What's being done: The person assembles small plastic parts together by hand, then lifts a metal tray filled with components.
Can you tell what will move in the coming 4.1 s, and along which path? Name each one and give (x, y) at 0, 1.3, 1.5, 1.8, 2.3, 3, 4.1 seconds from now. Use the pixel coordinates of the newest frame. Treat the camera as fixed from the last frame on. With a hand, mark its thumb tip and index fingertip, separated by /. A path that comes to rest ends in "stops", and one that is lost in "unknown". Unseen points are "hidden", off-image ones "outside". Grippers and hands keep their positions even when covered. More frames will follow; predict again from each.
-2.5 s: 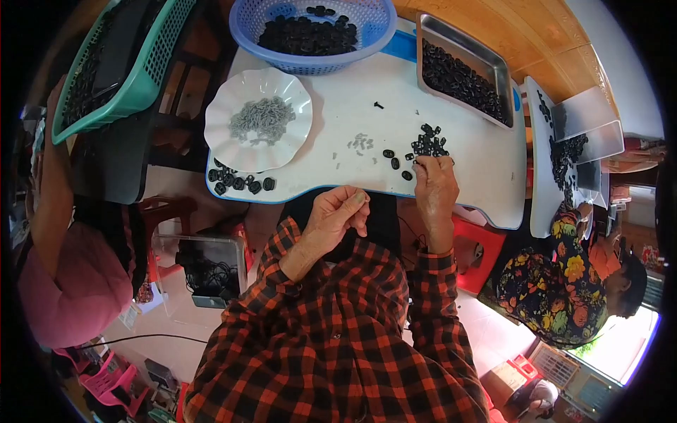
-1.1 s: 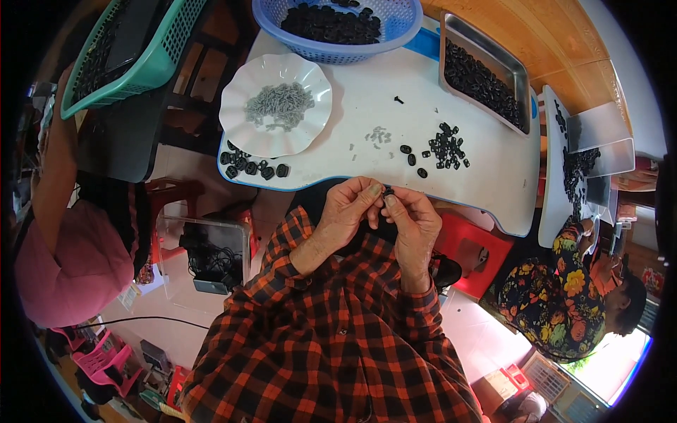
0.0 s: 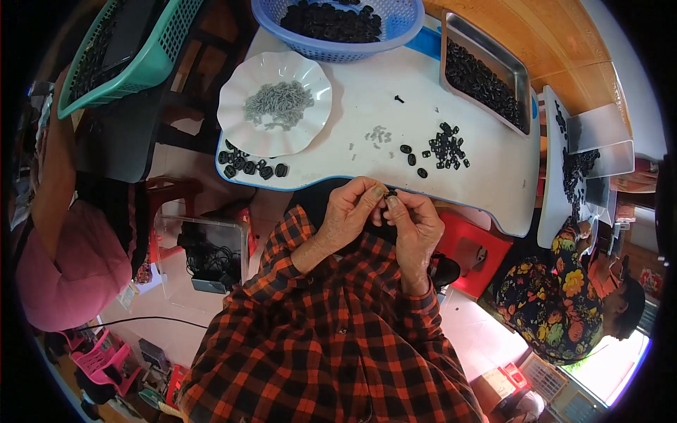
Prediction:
small black plastic insert: (390, 192) (391, 202) (389, 197) (389, 196) (389, 197) (389, 199) (412, 195)
left hand: (379, 191)/(385, 195) (384, 199)/(380, 200) (381, 195)/(378, 199) (378, 192)/(375, 197) (379, 194)/(376, 199) (381, 197)/(378, 200) (398, 190)/(397, 187)
right hand: (394, 200)/(396, 194) (397, 204)/(396, 198) (396, 201)/(397, 196) (396, 202)/(397, 196) (394, 201)/(396, 196) (397, 203)/(396, 196) (417, 202)/(417, 197)

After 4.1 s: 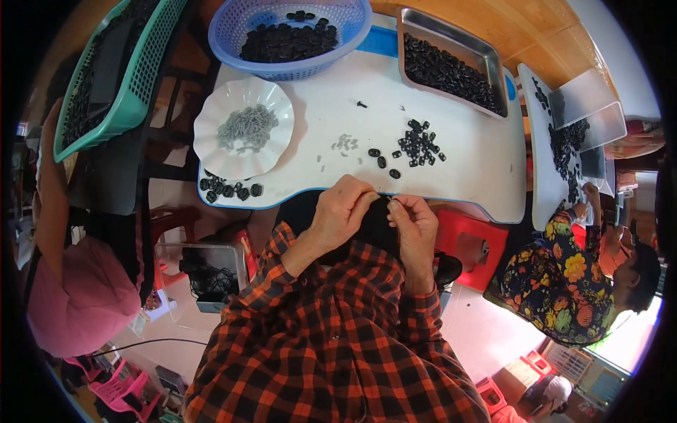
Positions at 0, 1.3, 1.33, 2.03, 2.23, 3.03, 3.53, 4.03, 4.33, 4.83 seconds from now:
black oval plastic shell: (395, 173) (381, 186) (379, 187) hidden hidden (358, 188) (357, 192) (357, 195) stops
small black plastic insert: (388, 198) (398, 197) (397, 197) (374, 191) (374, 187) (369, 195) (363, 199) (363, 201) hidden hidden
left hand: (371, 194)/(370, 191) (382, 194)/(388, 172) (380, 196)/(387, 173) (362, 194)/(369, 184) (360, 192)/(365, 178) (356, 198)/(365, 177) (354, 201)/(363, 180) (356, 206)/(364, 185) stops
right hand: (394, 204)/(393, 199) (408, 199)/(404, 193) (406, 198)/(402, 193) (380, 194)/(378, 190) (381, 191)/(378, 185) (376, 199)/(376, 193) (368, 202)/(368, 198) stops

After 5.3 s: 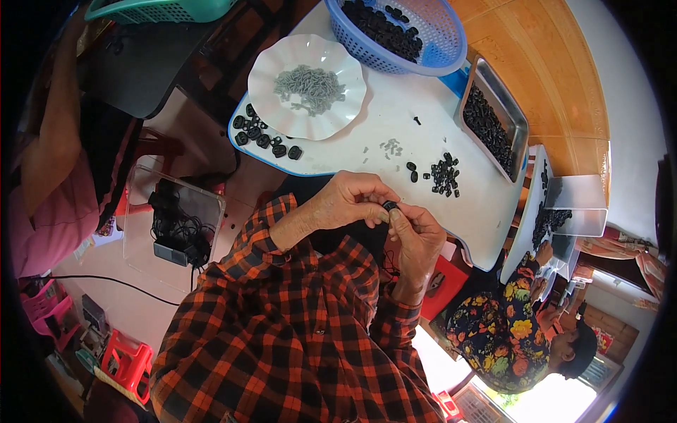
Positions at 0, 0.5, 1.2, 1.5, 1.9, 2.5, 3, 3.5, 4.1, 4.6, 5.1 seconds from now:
left hand: (387, 216)/(395, 200) (384, 215)/(395, 202) (384, 212)/(395, 201) (385, 215)/(395, 202) (386, 217)/(395, 202) (386, 219)/(395, 201) (383, 222)/(391, 202) (385, 221)/(392, 202) (384, 222)/(390, 206) (383, 225)/(390, 210) (387, 230)/(392, 218)
right hand: (395, 212)/(396, 207) (394, 214)/(397, 208) (396, 214)/(395, 207) (396, 212)/(395, 209) (398, 212)/(397, 210) (400, 212)/(398, 211) (397, 213)/(394, 210) (397, 214)/(396, 212) (392, 217)/(392, 216) (390, 221)/(392, 219) (393, 225)/(395, 221)

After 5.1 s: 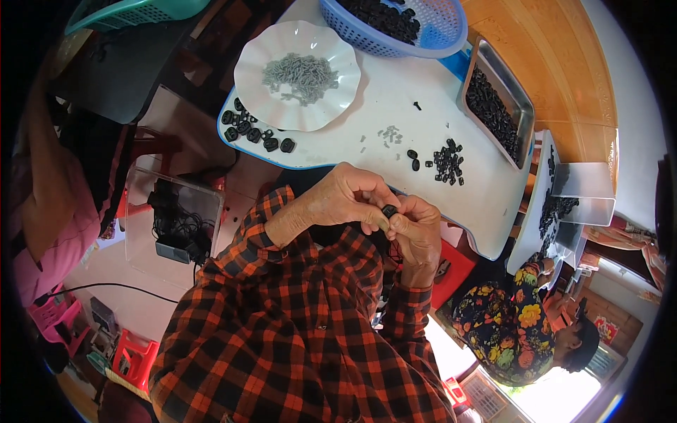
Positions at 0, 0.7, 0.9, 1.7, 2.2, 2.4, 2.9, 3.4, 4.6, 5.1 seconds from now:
black oval plastic shell: (389, 211) (390, 208) (389, 208) (387, 212) (386, 219) (387, 226) (392, 217) (398, 240) (388, 256) (386, 264)
left hand: (386, 222)/(392, 210) (387, 220)/(393, 201) (387, 221)/(393, 202) (386, 222)/(394, 208) (385, 229)/(391, 214) (386, 239)/(391, 223) (391, 232)/(398, 214) (395, 253)/(408, 234) (384, 266)/(395, 251) (382, 273)/(394, 260)
right hand: (393, 217)/(396, 213) (398, 216)/(393, 211) (399, 215)/(393, 212) (394, 217)/(393, 214) (391, 223)/(394, 222) (390, 227)/(393, 228) (401, 220)/(397, 219) (410, 245)/(403, 241) (399, 264)/(391, 263) (394, 268)/(387, 270)

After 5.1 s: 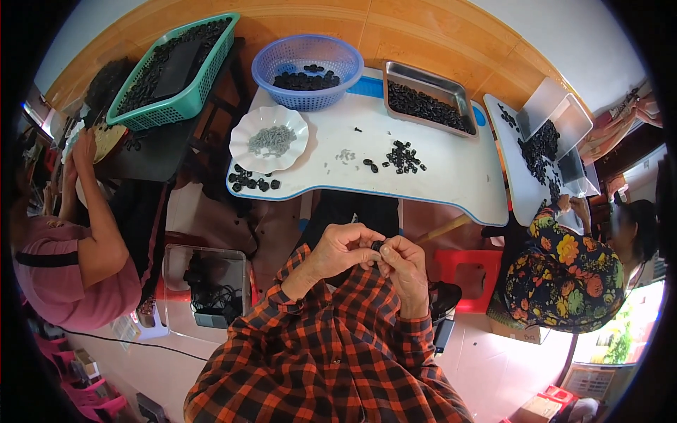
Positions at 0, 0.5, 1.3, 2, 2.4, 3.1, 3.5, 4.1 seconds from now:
black oval plastic shell: (378, 245) (374, 252) (373, 240) (374, 242) (371, 241) (377, 245) (362, 227) (338, 206)
left hand: (377, 255)/(382, 239) (377, 260)/(380, 247) (376, 249)/(376, 231) (372, 251)/(375, 236) (368, 250)/(372, 235) (374, 250)/(381, 241) (363, 232)/(369, 224) (339, 215)/(343, 198)
right hand: (386, 246)/(383, 253) (381, 251)/(381, 256) (381, 240)/(380, 243) (382, 240)/(379, 249) (382, 238)/(379, 248) (385, 242)/(384, 250) (383, 234)/(382, 241) (364, 248)/(367, 250)

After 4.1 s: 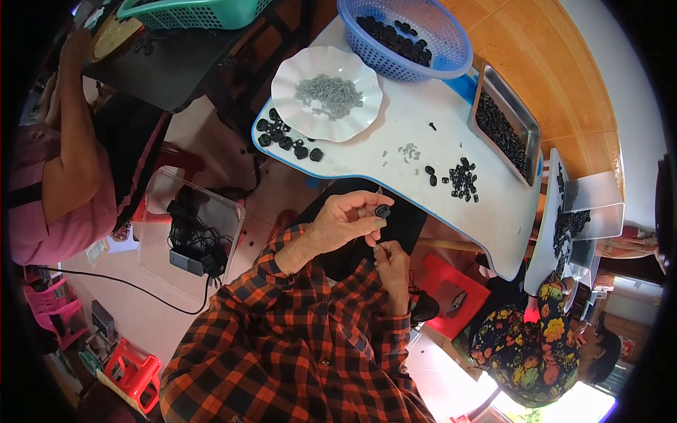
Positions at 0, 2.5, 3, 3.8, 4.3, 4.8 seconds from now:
small black square plastic insert: (445, 180) (445, 180) (445, 180) (445, 180) (445, 180) (437, 192)
left hand: (380, 223)/(390, 204) (400, 234)/(401, 240) (403, 232)/(406, 238) (400, 227)/(402, 230) (397, 219)/(399, 222) (398, 218)/(399, 223)
right hand: (377, 247)/(379, 249) (403, 241)/(407, 237) (407, 241)/(411, 241) (425, 231)/(425, 233) (449, 192)/(450, 185) (433, 189)/(438, 183)

